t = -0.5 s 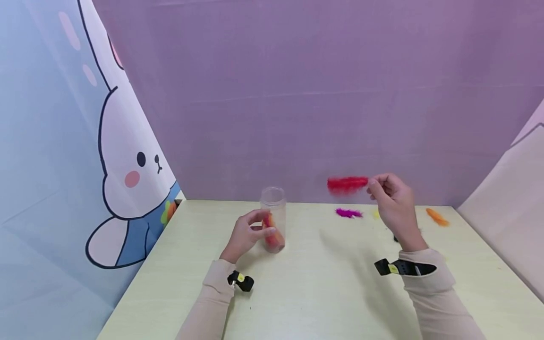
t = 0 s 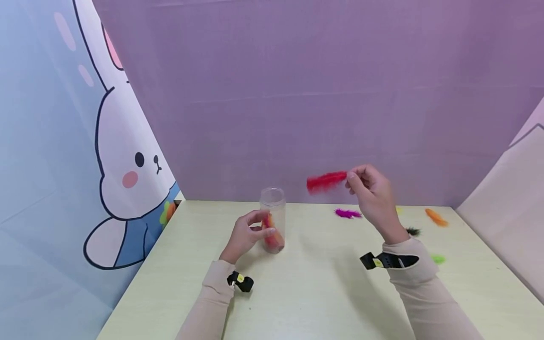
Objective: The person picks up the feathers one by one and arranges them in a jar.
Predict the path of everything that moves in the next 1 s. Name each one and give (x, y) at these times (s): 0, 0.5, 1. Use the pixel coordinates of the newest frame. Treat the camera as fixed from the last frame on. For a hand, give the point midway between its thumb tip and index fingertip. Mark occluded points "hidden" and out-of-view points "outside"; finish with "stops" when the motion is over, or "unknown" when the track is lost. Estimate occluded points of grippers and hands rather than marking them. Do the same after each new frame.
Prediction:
red feather: (326, 181) (308, 176) hidden
right hand: (347, 177) (326, 170) unknown

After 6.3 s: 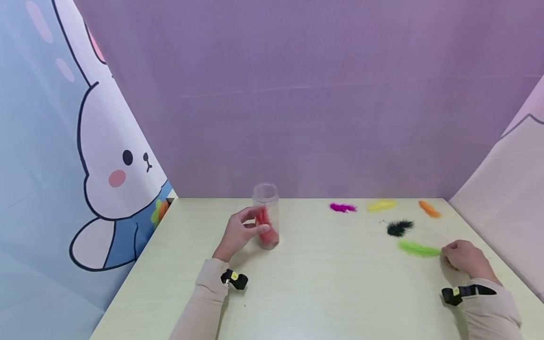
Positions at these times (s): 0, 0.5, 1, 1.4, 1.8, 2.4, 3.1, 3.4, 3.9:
lime green feather: (419, 249) (412, 244) (407, 239) (403, 236) (393, 228) (383, 223) (370, 215) (362, 209) (343, 195)

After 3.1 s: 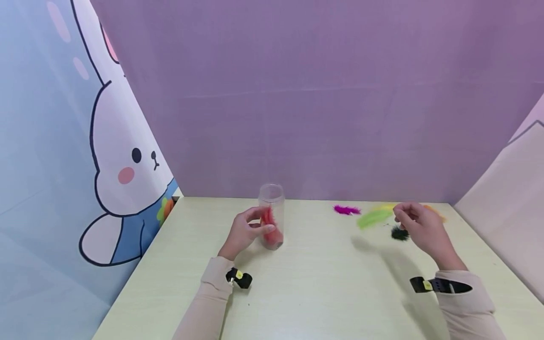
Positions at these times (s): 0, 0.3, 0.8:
lime green feather: (375, 217) (367, 211) (348, 197)
right hand: (394, 211) (386, 205) (369, 190)

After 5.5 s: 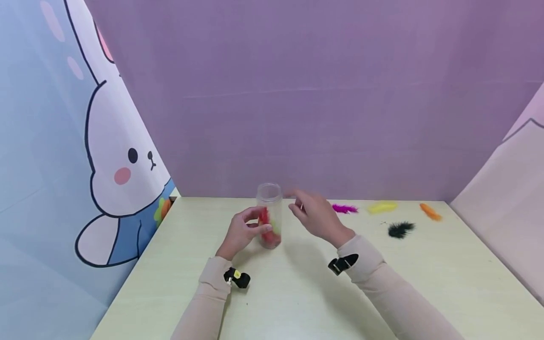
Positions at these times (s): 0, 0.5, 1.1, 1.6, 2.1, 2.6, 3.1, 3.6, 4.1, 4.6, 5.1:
black feather: (400, 230) (400, 230) (400, 230) (400, 230) (400, 230) (400, 230) (400, 230) (387, 233) (381, 224) (367, 218) (347, 211)
right hand: (285, 202) (313, 224) (363, 235) (391, 237) (388, 238) (389, 235) (395, 231) (391, 238) (387, 227) (373, 213) (360, 205)

